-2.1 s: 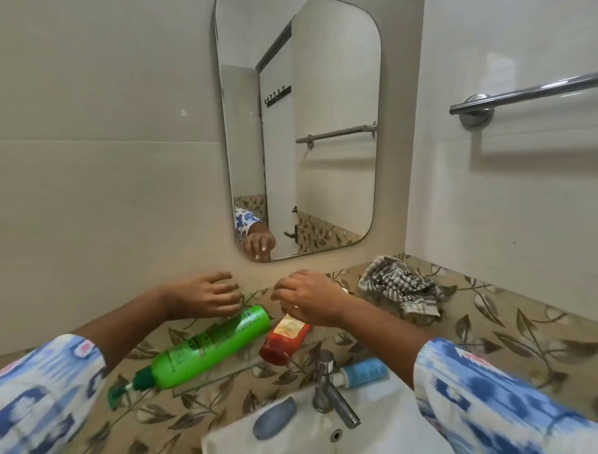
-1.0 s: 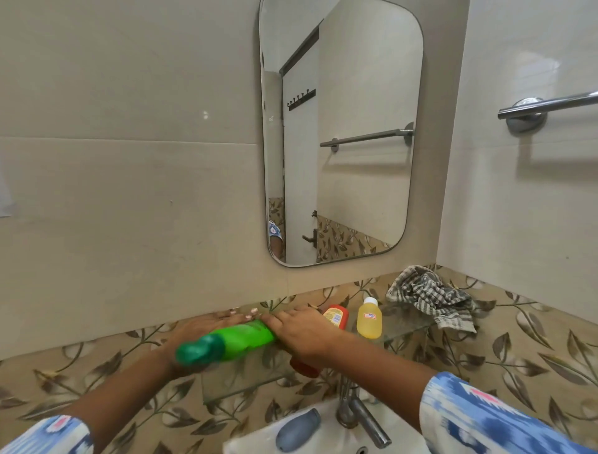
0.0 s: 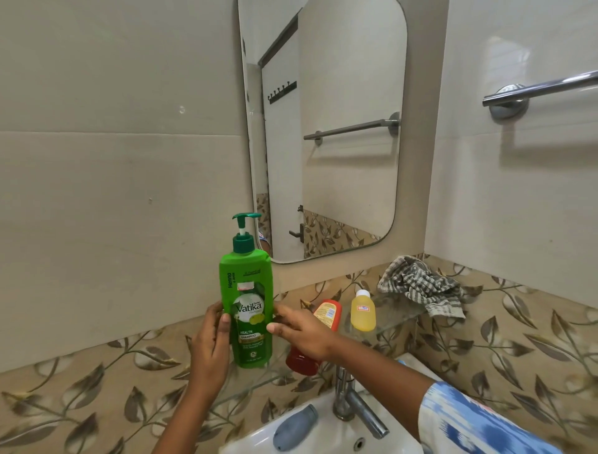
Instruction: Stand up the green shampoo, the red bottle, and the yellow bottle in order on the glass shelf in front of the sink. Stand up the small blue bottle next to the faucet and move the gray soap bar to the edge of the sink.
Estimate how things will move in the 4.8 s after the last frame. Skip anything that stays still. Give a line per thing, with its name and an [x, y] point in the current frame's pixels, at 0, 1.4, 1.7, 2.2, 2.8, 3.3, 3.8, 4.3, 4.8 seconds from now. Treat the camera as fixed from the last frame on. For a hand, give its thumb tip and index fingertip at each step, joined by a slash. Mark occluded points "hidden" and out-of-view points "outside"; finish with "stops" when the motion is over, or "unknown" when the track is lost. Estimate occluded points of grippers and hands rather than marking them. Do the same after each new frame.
red bottle: [314, 339] [317, 301] [316, 301] [316, 295] stops
small yellow bottle: [363, 312] [363, 312] [363, 312] [363, 312] [361, 314] [370, 293] stops
gray soap bar: [295, 428] [295, 428] [295, 428] [295, 428] [295, 428] [295, 428] [295, 428] [295, 428] [285, 435]
left hand: [227, 308]/[236, 300] [317, 261]/[313, 261] [317, 251]/[315, 249] [354, 335]/[360, 319] [361, 413]/[362, 369] [354, 412]/[361, 371] [341, 410]/[352, 373] outside/[275, 450] outside
right hand: [269, 323]/[262, 307] [317, 336]/[317, 305] [319, 337]/[318, 309] [386, 306]/[366, 283] [379, 314]/[349, 295] [369, 298]/[371, 279] [380, 318]/[399, 298] [316, 440]/[303, 417] outside/[306, 444]

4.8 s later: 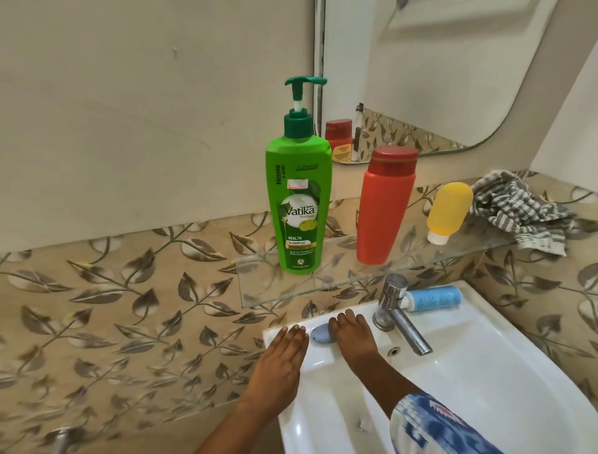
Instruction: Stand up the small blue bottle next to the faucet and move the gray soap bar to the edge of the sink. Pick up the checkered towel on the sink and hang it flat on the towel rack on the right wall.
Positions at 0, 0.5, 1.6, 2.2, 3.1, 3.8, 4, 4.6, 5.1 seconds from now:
gray soap bar: [324, 333] [336, 319] [338, 318] [338, 318] [338, 318] [338, 318] hidden hidden hidden
small blue pump bottle: [432, 299] [432, 299] [425, 296] [443, 284] [452, 282] stops
checkered towel: [520, 210] [520, 210] [520, 210] [520, 210] [520, 210] [541, 213] outside outside outside
left hand: [289, 370]/[301, 350] [292, 356]/[299, 338] [381, 370]/[385, 360] [369, 380]/[379, 355] [394, 359]/[385, 367] [518, 382]/[530, 345] outside outside unknown
right hand: [342, 362]/[343, 343] [335, 334]/[341, 317] [438, 306]/[428, 282] [437, 299]/[447, 279] [470, 290]/[493, 278] outside outside outside outside

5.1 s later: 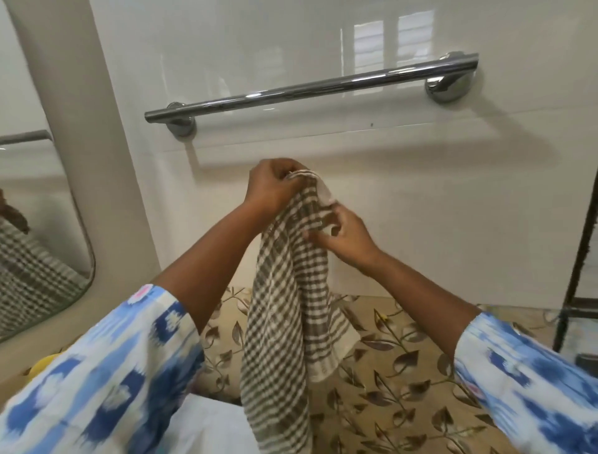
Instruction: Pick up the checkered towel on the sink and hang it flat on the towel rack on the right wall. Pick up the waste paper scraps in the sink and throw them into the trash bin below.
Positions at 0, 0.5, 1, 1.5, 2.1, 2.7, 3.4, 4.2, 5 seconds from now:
checkered towel: [290, 314] [277, 284] [285, 234] [277, 147] [262, 186] [273, 178] [251, 215] stops
left hand: [304, 179]/[311, 177] [266, 145]/[268, 145] [173, 113]/[176, 125] [225, 62]/outside [216, 86]/[205, 95] [206, 93]/[184, 110] [206, 216]/[177, 199] outside outside
right hand: [302, 230]/[312, 211] [321, 294]/[325, 287] [353, 117]/[356, 117] outside [291, 99]/[296, 66] [327, 58]/[377, 92] [356, 140]/[374, 104] outside outside

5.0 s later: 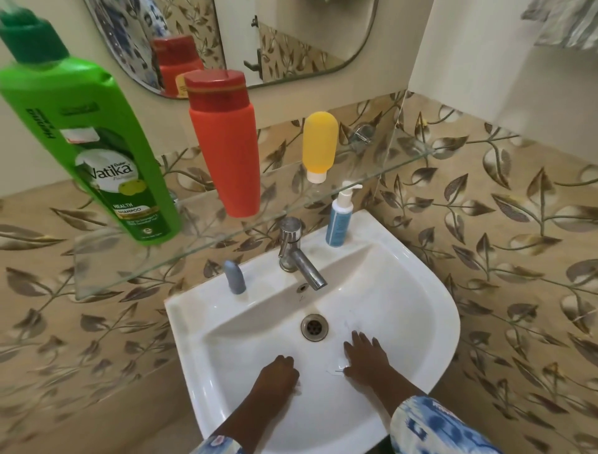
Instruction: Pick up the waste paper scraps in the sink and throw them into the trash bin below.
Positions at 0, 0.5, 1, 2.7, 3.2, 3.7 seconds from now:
white paper scraps: [335, 372] [291, 387] [285, 381] [506, 446] outside outside
left hand: [295, 384]/[294, 385] [285, 384]/[287, 378] [285, 382]/[282, 379] unknown
right hand: [345, 367]/[347, 341] [352, 394]/[355, 371] unknown

